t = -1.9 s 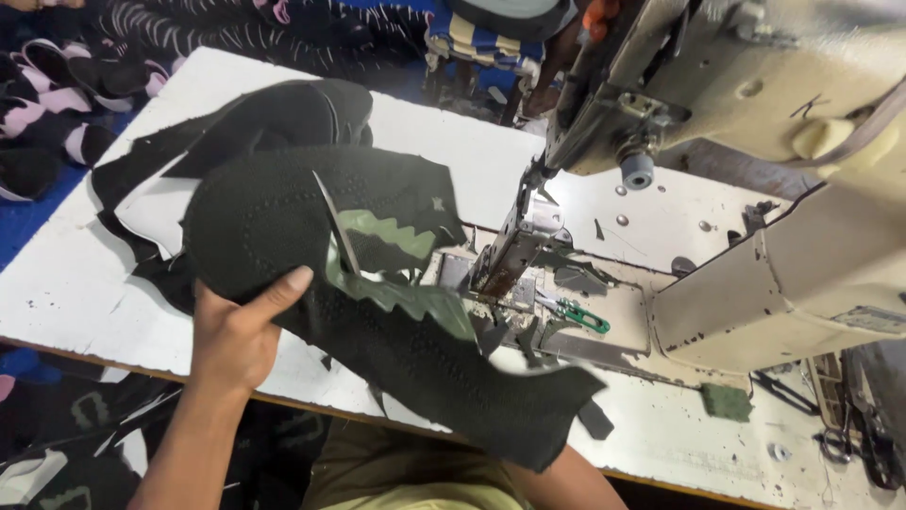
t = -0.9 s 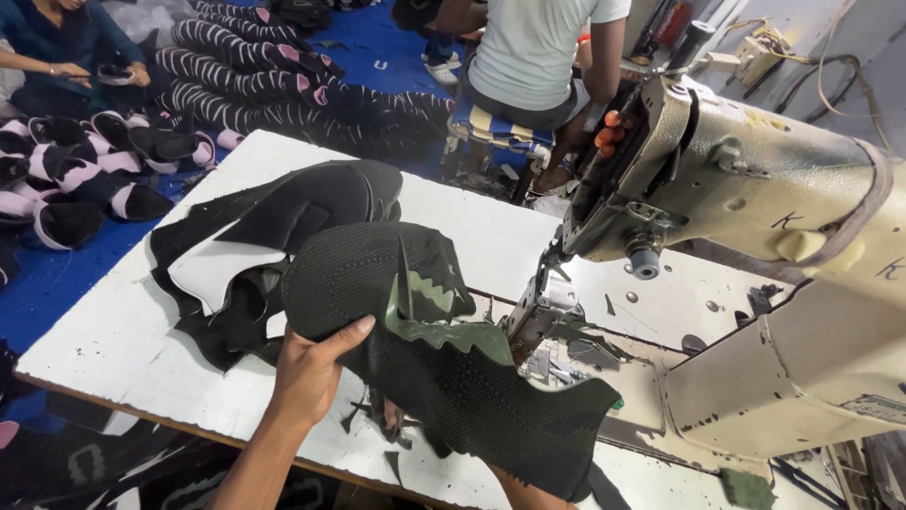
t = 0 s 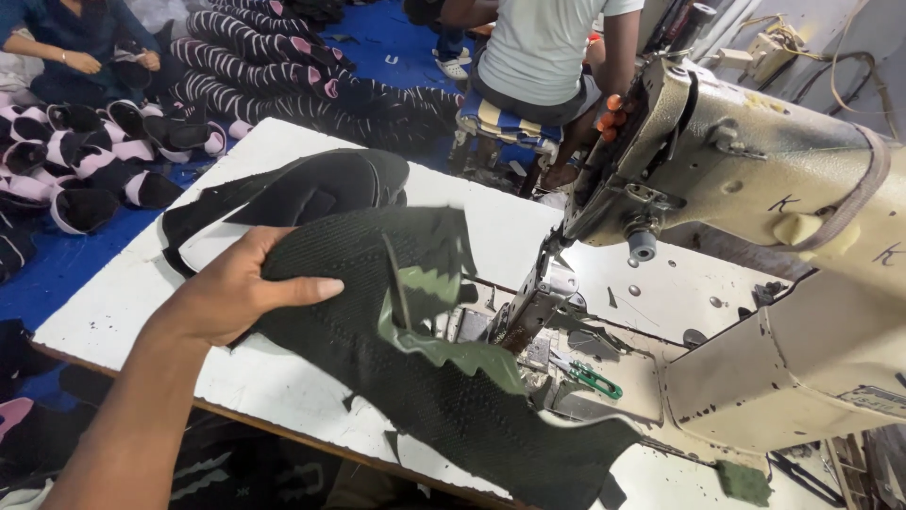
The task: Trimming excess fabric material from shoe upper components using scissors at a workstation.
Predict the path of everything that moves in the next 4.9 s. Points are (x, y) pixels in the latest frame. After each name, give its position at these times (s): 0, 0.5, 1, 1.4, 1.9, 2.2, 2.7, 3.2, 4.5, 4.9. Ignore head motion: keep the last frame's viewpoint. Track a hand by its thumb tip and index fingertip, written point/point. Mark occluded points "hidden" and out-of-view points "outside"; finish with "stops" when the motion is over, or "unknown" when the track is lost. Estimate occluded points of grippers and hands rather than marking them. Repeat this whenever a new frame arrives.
dark knit shoe upper with green trim: (385, 344) (397, 338) (384, 351) (402, 341) (407, 342) (411, 342) (432, 354) (433, 353) (399, 363) (388, 349)
large metal scissors: (401, 305) (409, 303) (418, 301) (427, 299) (427, 294) (433, 299) (452, 304) (444, 306) (433, 306) (420, 298)
left hand: (321, 284)/(340, 260) (329, 279)/(332, 288) (357, 299)/(366, 275) (380, 305)/(377, 269) (401, 300)/(385, 272) (403, 297)/(387, 266) (409, 307)/(400, 274) (407, 305)/(403, 283) (372, 330)/(365, 302) (364, 324)/(366, 293)

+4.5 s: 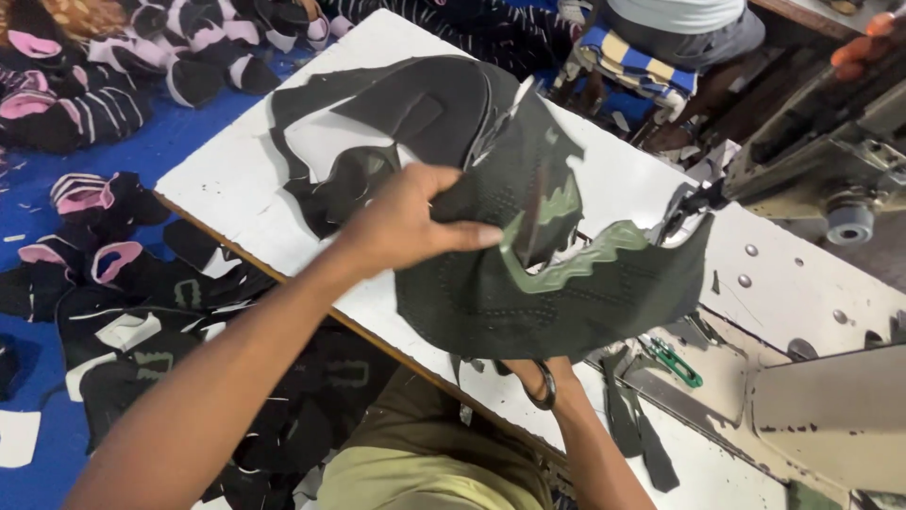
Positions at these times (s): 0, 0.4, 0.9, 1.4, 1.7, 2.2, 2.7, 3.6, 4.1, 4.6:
dark knit shoe upper with green trim: (512, 283) (509, 266) (457, 237) (443, 207) (450, 219) (455, 222) (454, 236) (464, 252) (465, 259) (464, 251)
large metal scissors: (524, 244) (515, 232) (468, 221) (473, 204) (484, 221) (485, 227) (484, 240) (503, 256) stops
left hand: (496, 243)/(487, 215) (493, 234)/(496, 204) (448, 209)/(446, 183) (429, 208)/(426, 206) (438, 206)/(433, 195) (447, 210)/(442, 203) (437, 217)/(432, 202) (457, 236)/(449, 221) (456, 246)/(451, 233) (451, 234)/(438, 217)
right hand: (499, 341)/(504, 339) (483, 343)/(485, 341) (469, 334)/(464, 327) (462, 332)/(457, 324) (481, 333)/(474, 326) (490, 342)/(484, 333) (501, 350)/(497, 340) (507, 356)/(504, 342) (510, 358)/(509, 342) (514, 361)/(514, 343)

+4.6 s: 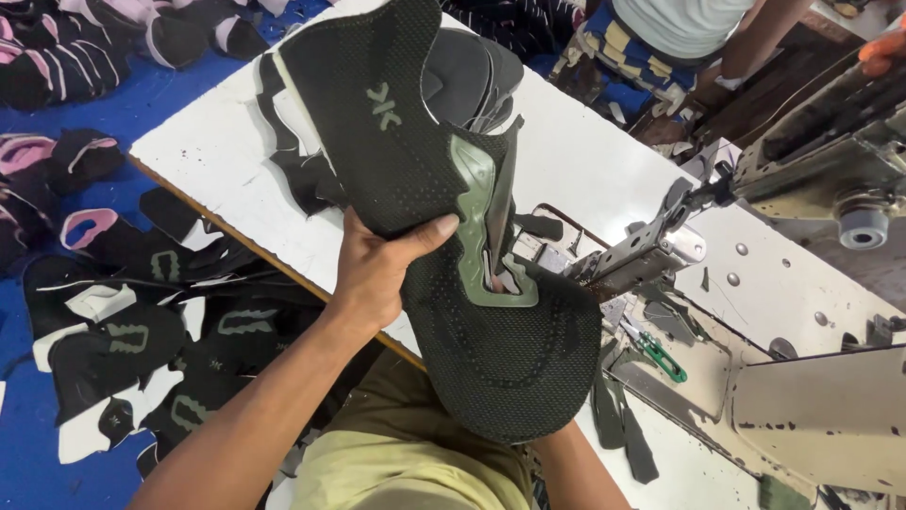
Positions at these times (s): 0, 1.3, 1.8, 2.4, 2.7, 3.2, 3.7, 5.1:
dark knit shoe upper with green trim: (464, 248) (451, 100) (469, 180) (480, 201) (479, 218) (480, 231) (463, 234) hidden
large metal scissors: (495, 248) (520, 311) (561, 311) (571, 298) (567, 291) (555, 285) (530, 278) (531, 265)
stack of dark shoe uppers: (290, 130) (290, 130) (290, 130) (290, 130) (290, 130) (290, 130) (290, 130) (372, 111)
left hand: (452, 229)/(440, 211) (443, 66)/(438, 35) (495, 151)/(497, 116) (506, 176)/(513, 123) (509, 197)/(523, 143) (505, 214)/(518, 165) (488, 193)/(500, 142) (443, 163)/(421, 96)
right hand: (497, 356)/(497, 337) (501, 330)/(498, 332) (598, 389)/(521, 344) (602, 360)/(531, 332) (572, 350)/(532, 327) (544, 339)/(519, 329) (508, 321)/(501, 333) (511, 290)/(502, 290)

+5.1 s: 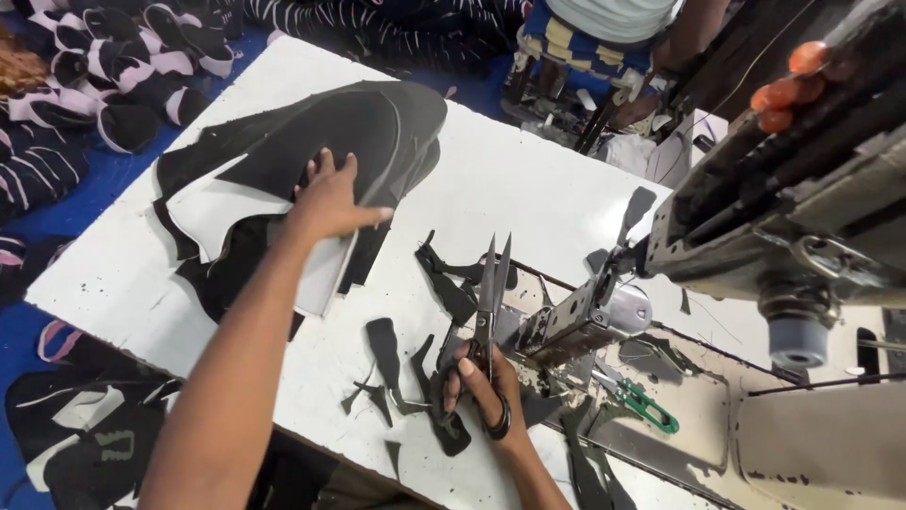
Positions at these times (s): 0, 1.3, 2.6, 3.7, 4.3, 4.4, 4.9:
large metal scissors: (486, 323) (473, 322) (471, 304) (488, 191) (460, 234) (462, 235) (467, 241)
dark knit shoe upper with green trim: hidden (385, 137) (410, 138) (417, 133) (417, 155) (428, 167) (428, 174)
stack of dark shoe uppers: (297, 177) (258, 194) stops
left hand: (383, 215)/(343, 149) (389, 192)/(387, 160) (414, 187)/(418, 155) (416, 185)/(417, 160) (400, 195)/(410, 166) (403, 202)/(415, 167) (400, 197)/(410, 152)
right hand: (464, 360)/(459, 357) (455, 373)/(452, 355) (450, 297)/(451, 293) (465, 270)/(461, 290) (446, 283)/(447, 274) (446, 283)/(452, 269) (452, 288)/(460, 277)

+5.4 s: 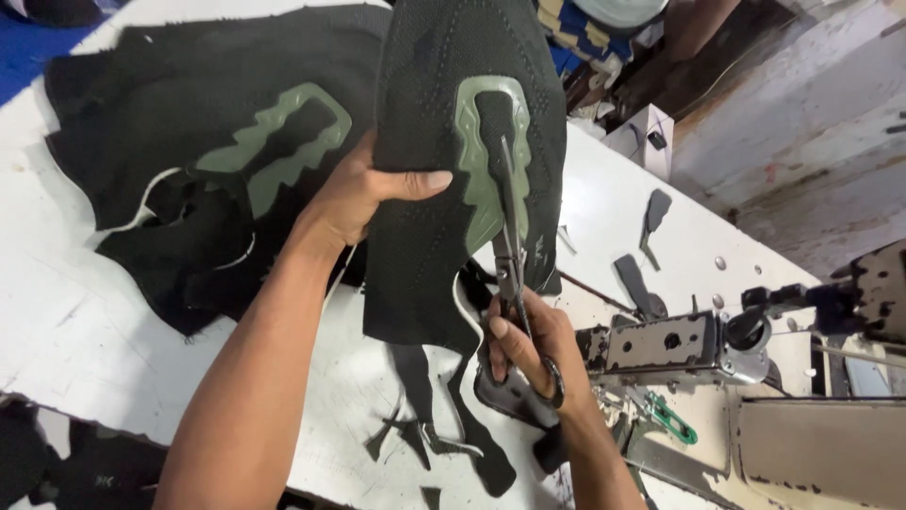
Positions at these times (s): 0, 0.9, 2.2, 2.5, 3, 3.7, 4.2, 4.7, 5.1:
large metal scissors: (510, 269) (507, 266) (501, 260) (504, 264) (491, 268) (504, 272) (499, 269) (496, 262) (499, 260)
dark knit shoe upper with green trim: (474, 177) (475, 181) (480, 198) (486, 205) (474, 202) (488, 201) (483, 211) (476, 212) (484, 221)
left hand: (441, 184)/(439, 131) (442, 188)/(449, 134) (439, 201)/(457, 159) (444, 209)/(452, 160) (446, 205)/(434, 154) (465, 203)/(457, 192) (453, 207)/(453, 178) (448, 209)/(447, 152) (452, 217)/(445, 179)
right hand: (492, 320)/(490, 319) (515, 337)/(478, 299) (490, 315)/(485, 305) (482, 319)/(479, 304) (479, 318)/(469, 302) (474, 315)/(469, 305) (483, 325)/(464, 308) (482, 317)/(477, 310) (483, 316)/(467, 295)

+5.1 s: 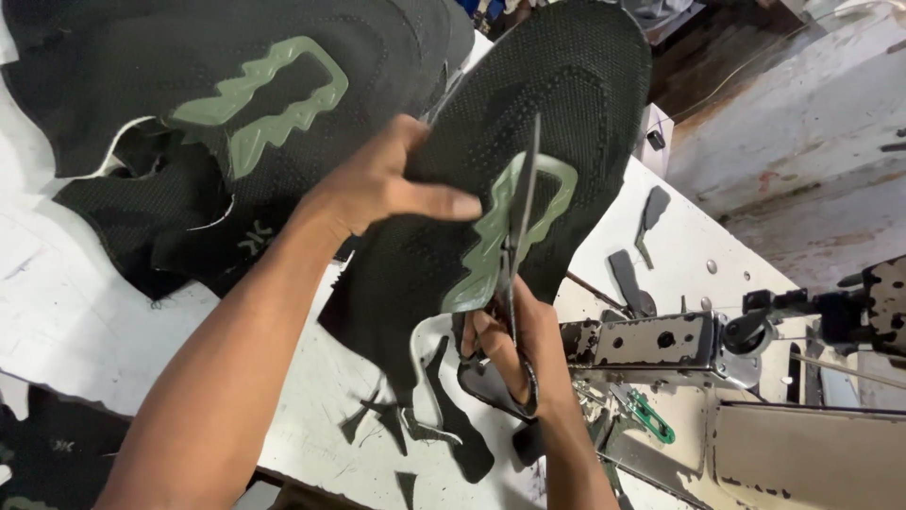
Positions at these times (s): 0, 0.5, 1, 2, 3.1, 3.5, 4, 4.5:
large metal scissors: (508, 262) (519, 253) (519, 229) (518, 239) (501, 204) (520, 143) (500, 167) (514, 156)
dark knit shoe upper with green trim: (495, 220) (503, 209) (500, 197) (500, 212) (485, 198) (503, 182) (477, 189) (507, 193)
left hand: (464, 212)/(459, 171) (490, 183)/(490, 164) (483, 168)/(472, 155) (484, 177)/(478, 168) (459, 166)/(460, 135) (475, 157)/(473, 91) (449, 120)/(447, 104) (481, 150)/(474, 124)
right hand: (486, 319)/(470, 296) (478, 311)/(468, 259) (484, 293)/(477, 241) (476, 285)/(477, 240) (472, 288)/(489, 226) (497, 309)/(521, 267) (478, 301)/(489, 277) (451, 265)/(457, 254)

